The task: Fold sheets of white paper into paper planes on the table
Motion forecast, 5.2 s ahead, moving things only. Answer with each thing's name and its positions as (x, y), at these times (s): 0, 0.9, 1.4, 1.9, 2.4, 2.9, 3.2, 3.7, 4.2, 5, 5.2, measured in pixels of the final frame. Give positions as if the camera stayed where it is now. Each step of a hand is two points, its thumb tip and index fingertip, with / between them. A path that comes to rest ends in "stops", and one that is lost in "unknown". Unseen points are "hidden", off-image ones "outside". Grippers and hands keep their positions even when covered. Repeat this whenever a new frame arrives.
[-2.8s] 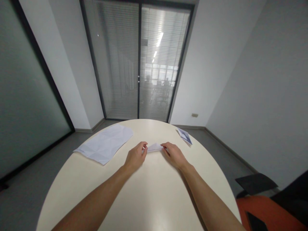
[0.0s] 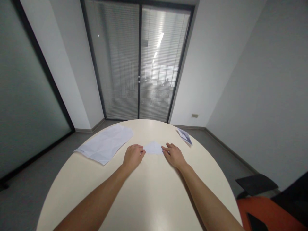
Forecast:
left hand: (145, 151)/(145, 153) (142, 152)/(143, 145) (142, 151)/(142, 146) (142, 151)/(142, 152) (142, 151)/(142, 153) (148, 155)/(145, 155) stops
right hand: (164, 151)/(162, 147) (167, 151)/(166, 149) (167, 150)/(164, 147) (168, 150)/(167, 152) (168, 152)/(168, 154) (160, 153)/(164, 151) (159, 154)/(163, 146) (156, 155)/(162, 146) (156, 154)/(163, 146) (155, 156)/(160, 146) (155, 156)/(160, 146)

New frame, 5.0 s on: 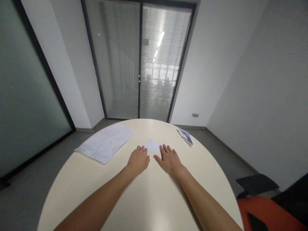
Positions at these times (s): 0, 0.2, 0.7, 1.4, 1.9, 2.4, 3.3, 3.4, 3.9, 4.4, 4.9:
left hand: (149, 155)/(147, 152) (148, 156)/(147, 153) (147, 153)/(145, 154) (140, 153)/(142, 154) (141, 151)/(141, 154) (142, 150)/(143, 153) (143, 149)/(143, 151) (144, 148)/(145, 149) (148, 153)/(148, 147) (150, 155)/(149, 142) (146, 154)/(150, 149)
right hand: (155, 155)/(161, 146) (155, 155)/(161, 146) (158, 154)/(164, 145) (166, 150)/(165, 151) (165, 149)/(165, 150) (166, 147)/(166, 148) (171, 147)/(165, 143) (171, 146)/(165, 142) (164, 145)/(160, 139) (158, 152)/(152, 147) (157, 159)/(152, 148)

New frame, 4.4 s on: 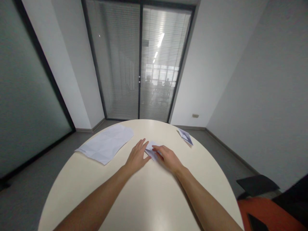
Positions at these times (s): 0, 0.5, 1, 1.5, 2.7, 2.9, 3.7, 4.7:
left hand: (149, 156)/(149, 143) (145, 154)/(150, 149) (151, 155)/(150, 152) (152, 159)/(150, 151) (153, 160)/(156, 158) (154, 161)/(156, 155) (154, 166)/(156, 168) (150, 161)/(154, 160)
right hand: (157, 153)/(152, 147) (157, 160)/(151, 149) (157, 159)/(151, 153) (156, 162)/(153, 150) (162, 151)/(160, 150) (159, 153)/(159, 152) (159, 155)/(157, 148) (158, 154)/(154, 153)

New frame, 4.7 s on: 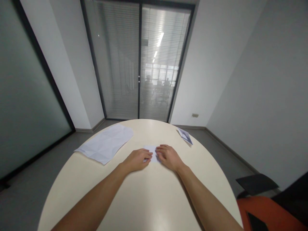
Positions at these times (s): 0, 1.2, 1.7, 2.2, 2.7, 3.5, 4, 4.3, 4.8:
left hand: (150, 160)/(154, 160) (151, 163)/(156, 158) (150, 156)/(151, 151) (148, 155)/(150, 150) (149, 158)/(151, 155) (150, 158)/(151, 154) (149, 157)/(150, 154) (150, 159)/(150, 157) (150, 158)/(153, 158)
right hand: (158, 154)/(154, 153) (161, 154)/(158, 147) (158, 155)/(154, 150) (156, 159)/(152, 156) (160, 156)/(155, 154) (156, 163)/(152, 161) (155, 165)/(152, 159) (156, 162)/(153, 160) (157, 155)/(156, 158)

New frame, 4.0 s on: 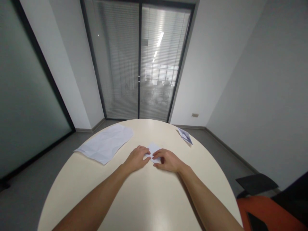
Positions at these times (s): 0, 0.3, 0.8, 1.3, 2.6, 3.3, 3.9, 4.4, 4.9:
small folded white paper: (153, 153) (153, 153) (154, 153) (154, 155) (153, 157) (153, 161) (155, 161) (152, 158) (152, 157)
right hand: (155, 165)/(152, 159) (156, 162)/(153, 160) (157, 155)/(156, 158) (157, 157)/(157, 156) (159, 154)/(154, 146) (158, 156)/(153, 154) (162, 152)/(158, 152) (156, 158)/(150, 155) (155, 160)/(153, 153)

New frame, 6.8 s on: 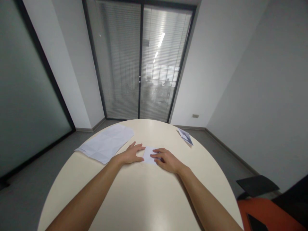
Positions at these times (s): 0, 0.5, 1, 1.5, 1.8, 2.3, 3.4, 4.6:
small folded white paper: (150, 156) (150, 156) (154, 157) (157, 159) (157, 160) (157, 161) (158, 162) (153, 148)
left hand: (142, 160)/(145, 148) (142, 162)/(147, 151) (148, 161)/(151, 157) (152, 167)/(153, 160) (151, 168)/(153, 161) (150, 169)/(152, 161) (153, 162)/(155, 148) (145, 145)/(146, 143)
right hand: (156, 160)/(150, 156) (156, 160)/(151, 156) (159, 155)/(157, 151) (162, 152)/(162, 149) (162, 152)/(162, 150) (162, 152)/(161, 152) (159, 149)/(160, 145) (161, 152)/(161, 152)

